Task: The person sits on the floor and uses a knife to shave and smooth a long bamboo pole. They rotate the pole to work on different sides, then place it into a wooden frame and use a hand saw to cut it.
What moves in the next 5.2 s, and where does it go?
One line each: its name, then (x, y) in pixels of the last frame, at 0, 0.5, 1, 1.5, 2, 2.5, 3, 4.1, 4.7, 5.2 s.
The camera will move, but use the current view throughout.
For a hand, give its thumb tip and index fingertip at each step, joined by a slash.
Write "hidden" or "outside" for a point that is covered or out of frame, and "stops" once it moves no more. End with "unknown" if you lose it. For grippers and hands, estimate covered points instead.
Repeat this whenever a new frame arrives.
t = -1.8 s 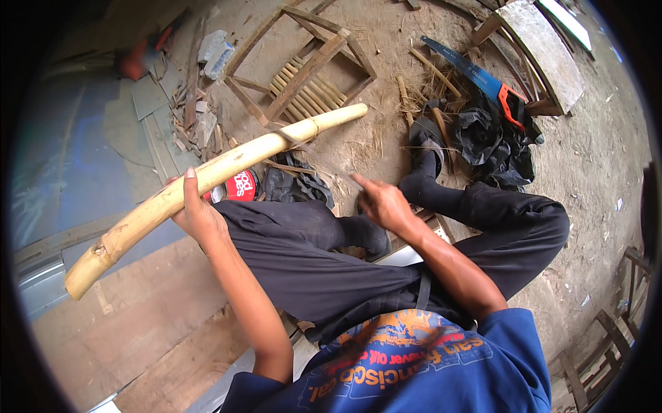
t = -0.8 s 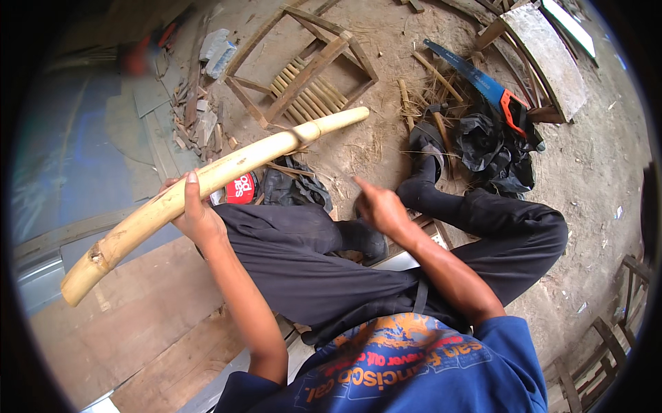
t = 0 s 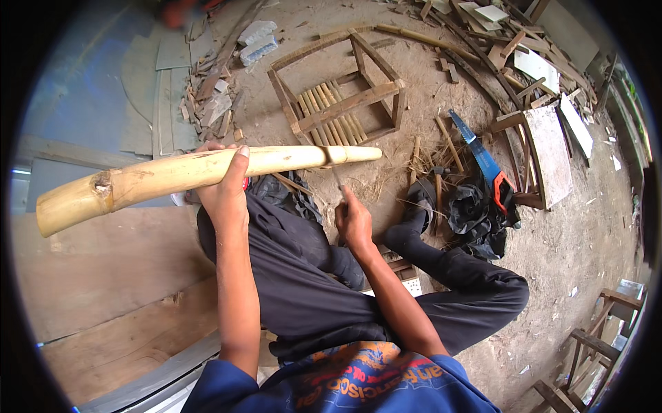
long bamboo pole: (215, 167) (207, 175) (198, 166) (194, 178) (190, 184) (203, 184) (209, 182) (229, 76) (231, 183) (235, 207)
long knife: (337, 179) (349, 177) (369, 173) (368, 159) (360, 115) (384, 168) (389, 167) (414, 177) (356, 184) (349, 179)
wooden frame with bamboo slats: (337, 93) (337, 93) (337, 93) (337, 93) (330, 82) stops
left hand: (243, 150)/(219, 143) (248, 155)/(223, 148) (264, 148)/(243, 139) (252, 159)/(227, 152) (248, 162)/(224, 155) (247, 163)/(223, 154) (248, 165)/(224, 156) (270, 66)/(254, 62) (277, 159)/(252, 156) (241, 189)/(222, 189)
right hand: (343, 206)/(347, 188) (354, 205)/(355, 187) (368, 215)/(373, 202) (374, 201)/(377, 190) (373, 157)/(376, 145) (389, 202)/(395, 190) (395, 194)/(396, 177) (403, 210)/(410, 211) (348, 210)/(357, 213) (351, 214)/(360, 212)

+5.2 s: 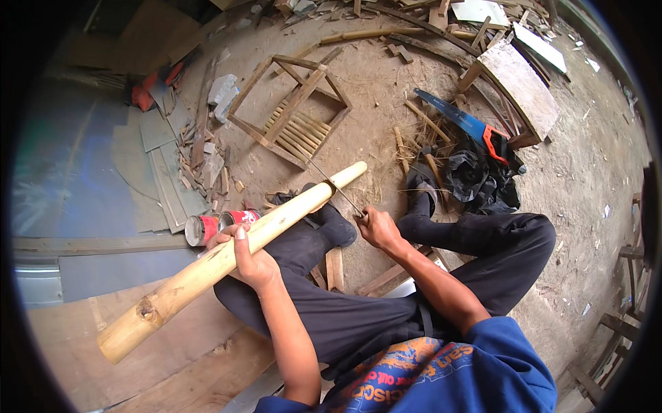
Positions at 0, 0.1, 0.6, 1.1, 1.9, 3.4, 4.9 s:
long knife: (340, 192) (325, 205) (335, 206) (331, 209) (336, 204) (342, 200) (337, 204)
left hand: (237, 233)/(223, 238) (234, 237)/(221, 242) (223, 238)/(215, 244) (217, 240)/(215, 238) (211, 244)/(214, 233) (223, 248)/(215, 238) (222, 248)/(215, 237)

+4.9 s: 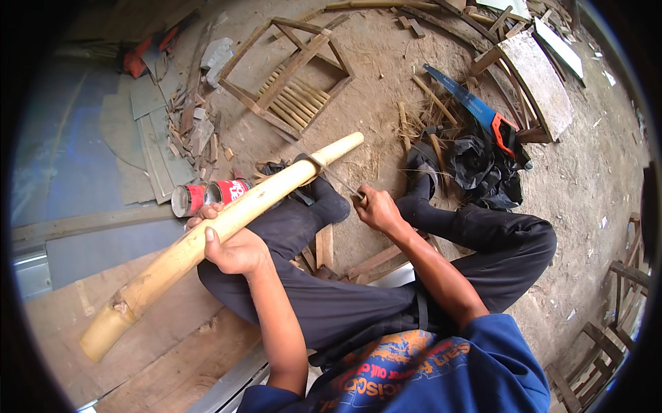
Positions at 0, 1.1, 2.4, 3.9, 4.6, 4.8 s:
long knife: (336, 178) (335, 177) (338, 169) (321, 177) (340, 168) (343, 173)

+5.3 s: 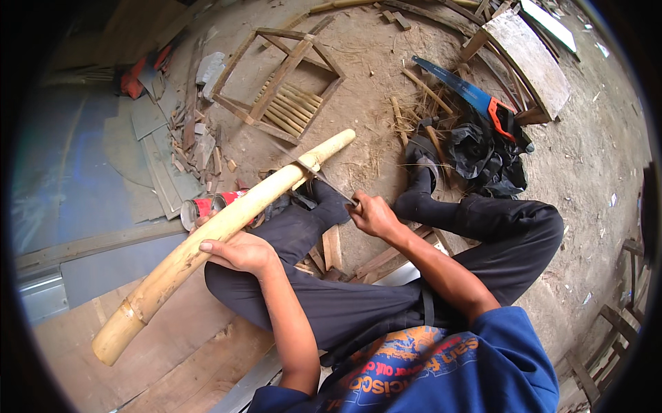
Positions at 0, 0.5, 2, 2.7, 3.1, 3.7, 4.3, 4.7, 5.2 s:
long knife: (324, 181) (336, 175) (328, 182) (326, 183) (334, 171) (356, 167) (321, 180) (325, 174) (340, 168)
right hand: (353, 207)/(360, 202) (357, 202)/(366, 201) (353, 204)/(361, 201) (353, 207)/(355, 200) (361, 201)/(363, 196) (371, 196)/(375, 195) (355, 205)/(361, 201) (356, 204)/(362, 201) (363, 199)/(367, 196)

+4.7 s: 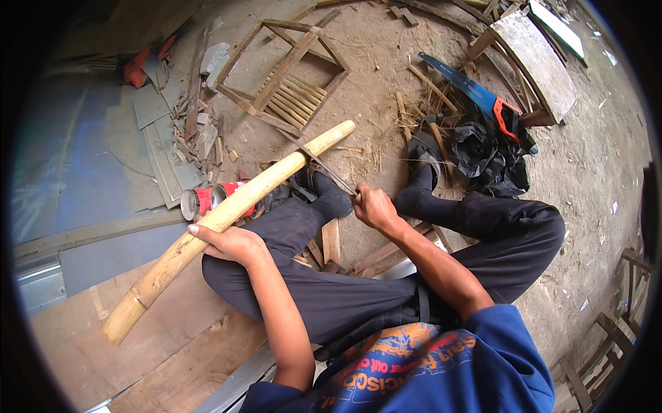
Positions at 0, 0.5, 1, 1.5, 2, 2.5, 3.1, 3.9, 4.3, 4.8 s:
long knife: (325, 168) (340, 163) (341, 165) (328, 167) (335, 168) (328, 176) (326, 172) (327, 177) (326, 175) (331, 164)
left hand: (188, 230)/(197, 216) (190, 229)/(197, 215) (191, 237)/(196, 215) (193, 225)/(194, 219) (199, 221)/(189, 223) (200, 222)/(189, 221) (199, 219)/(191, 221) (203, 208)/(202, 212) (202, 211)/(204, 214) (210, 213)/(202, 217)

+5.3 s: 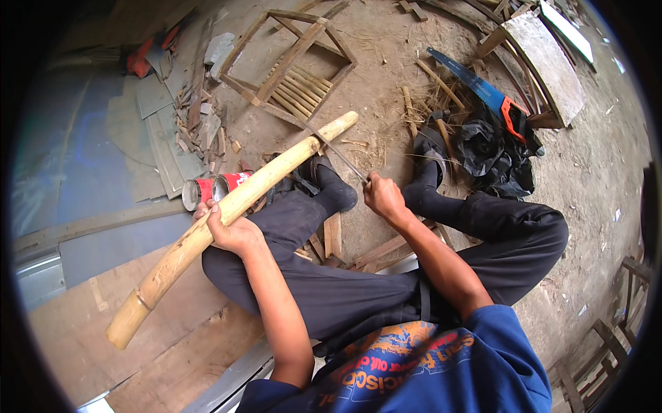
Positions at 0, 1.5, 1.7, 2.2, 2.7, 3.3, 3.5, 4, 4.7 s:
long knife: (340, 156) (338, 166) (354, 159) (351, 153) (348, 160) (348, 152) (343, 163) (323, 164) (374, 148)
left hand: (214, 210)/(202, 211) (226, 219)/(206, 215) (229, 220)/(207, 212) (236, 224)/(209, 205) (238, 225)/(211, 206) (239, 226)/(211, 207) (237, 225)/(209, 206) (234, 225)/(207, 209) (231, 219)/(206, 202)
right hand: (365, 190)/(369, 187) (368, 187)/(373, 185) (373, 186)/(377, 183) (369, 184)/(374, 182) (369, 185)/(371, 181) (369, 182)/(371, 178) (367, 184)/(369, 180) (365, 186)/(368, 182) (380, 182)/(384, 181)

